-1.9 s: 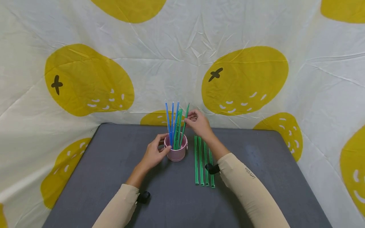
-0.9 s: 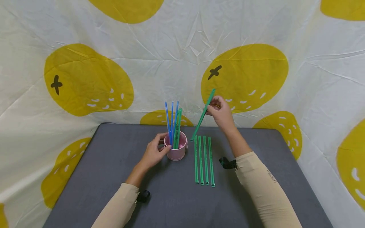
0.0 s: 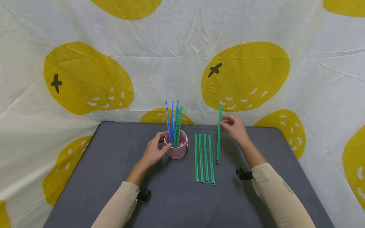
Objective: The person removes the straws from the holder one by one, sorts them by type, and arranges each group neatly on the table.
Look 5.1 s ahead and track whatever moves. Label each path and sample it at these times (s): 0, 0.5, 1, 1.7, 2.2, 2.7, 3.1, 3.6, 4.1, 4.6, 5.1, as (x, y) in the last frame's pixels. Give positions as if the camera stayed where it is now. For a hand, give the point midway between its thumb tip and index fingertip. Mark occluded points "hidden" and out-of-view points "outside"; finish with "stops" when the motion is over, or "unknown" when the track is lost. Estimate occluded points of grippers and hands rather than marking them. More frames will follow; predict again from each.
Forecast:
green wrapped straw: (220, 133) (219, 148) (219, 157) (217, 161) stops
right hand: (225, 120) (224, 133) (222, 142) (220, 147) (219, 149) (221, 148) (221, 146) (212, 136) (193, 126) (184, 122) (182, 121)

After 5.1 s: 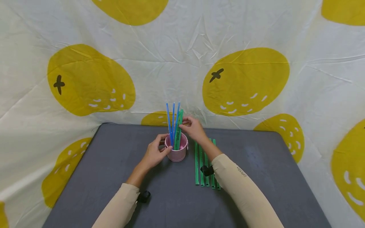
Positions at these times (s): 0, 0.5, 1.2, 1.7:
green wrapped straw: (180, 129) (183, 126) (194, 115) (212, 115)
right hand: (183, 123) (186, 117) (200, 103) (217, 104)

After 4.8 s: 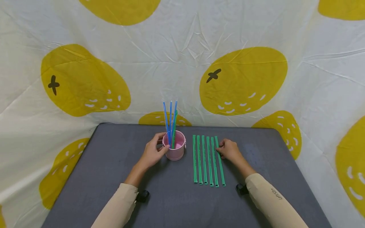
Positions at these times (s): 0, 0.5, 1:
right hand: (222, 149) (221, 144) (206, 133)

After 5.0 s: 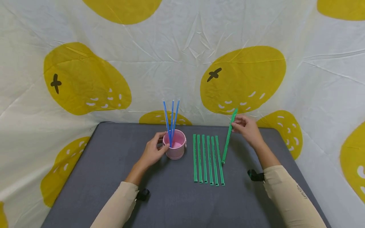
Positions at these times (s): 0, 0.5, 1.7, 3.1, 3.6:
green wrapped straw: (229, 136) (227, 152) (225, 161) stops
right hand: (237, 121) (232, 136) (228, 147) (194, 127) (179, 120)

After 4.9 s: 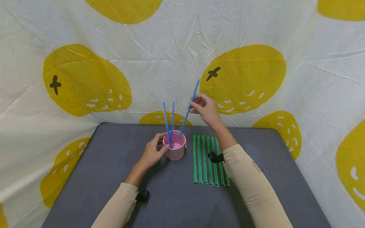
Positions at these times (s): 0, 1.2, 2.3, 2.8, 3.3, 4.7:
blue wrapped straw: (189, 109) (229, 121) (233, 154) (232, 159) (231, 159) (230, 164)
right hand: (195, 101) (235, 112) (237, 142) (235, 148) (233, 148) (207, 129)

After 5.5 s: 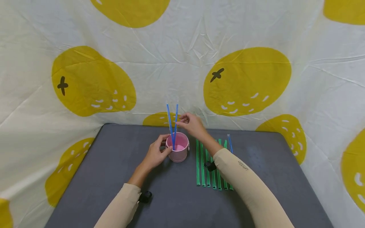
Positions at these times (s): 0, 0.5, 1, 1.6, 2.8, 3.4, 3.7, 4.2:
blue wrapped straw: (176, 127) (176, 127) (179, 125) (185, 121) (224, 108) (242, 131) (245, 143) (243, 156)
right hand: (181, 122) (179, 120) (182, 117) (189, 110) (230, 97) (247, 116) (249, 126) (245, 142)

